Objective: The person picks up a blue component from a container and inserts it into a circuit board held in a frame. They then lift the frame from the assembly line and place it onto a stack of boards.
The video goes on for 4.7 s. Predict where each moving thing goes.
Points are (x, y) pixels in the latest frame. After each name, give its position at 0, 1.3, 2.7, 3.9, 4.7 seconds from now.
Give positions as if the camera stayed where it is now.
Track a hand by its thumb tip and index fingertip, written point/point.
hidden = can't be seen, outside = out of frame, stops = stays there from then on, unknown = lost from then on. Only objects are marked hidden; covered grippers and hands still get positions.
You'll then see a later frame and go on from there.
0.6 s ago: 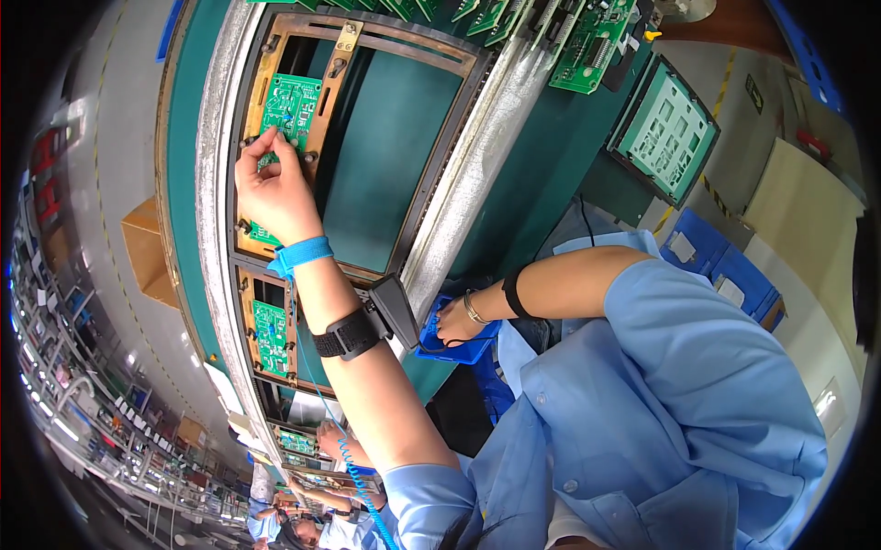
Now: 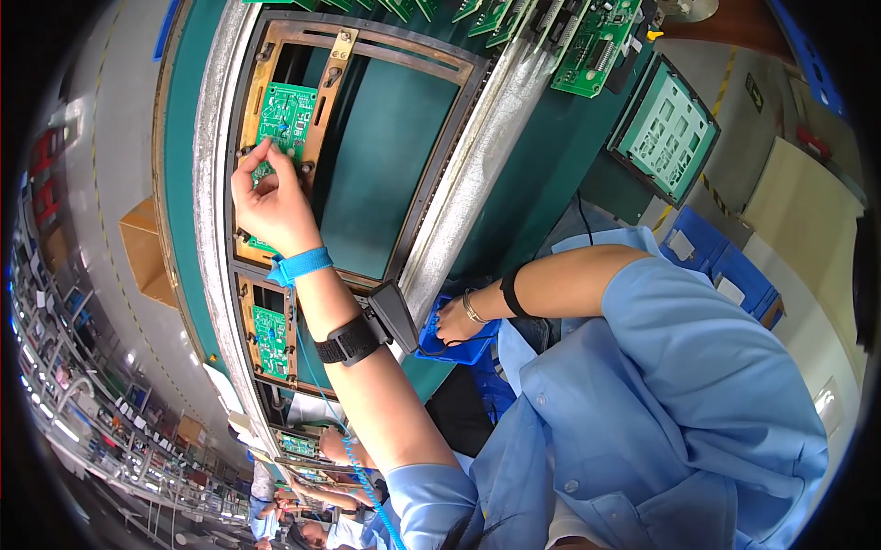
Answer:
left hand: (280, 146)/(275, 142) (285, 267)/(263, 256) (458, 319)/(449, 311) (267, 171)/(259, 165) (263, 179)/(259, 176)
right hand: (451, 343)/(457, 333) (407, 323)/(413, 311) (275, 155)/(264, 151) (451, 243)/(417, 247) (449, 252)/(428, 248)

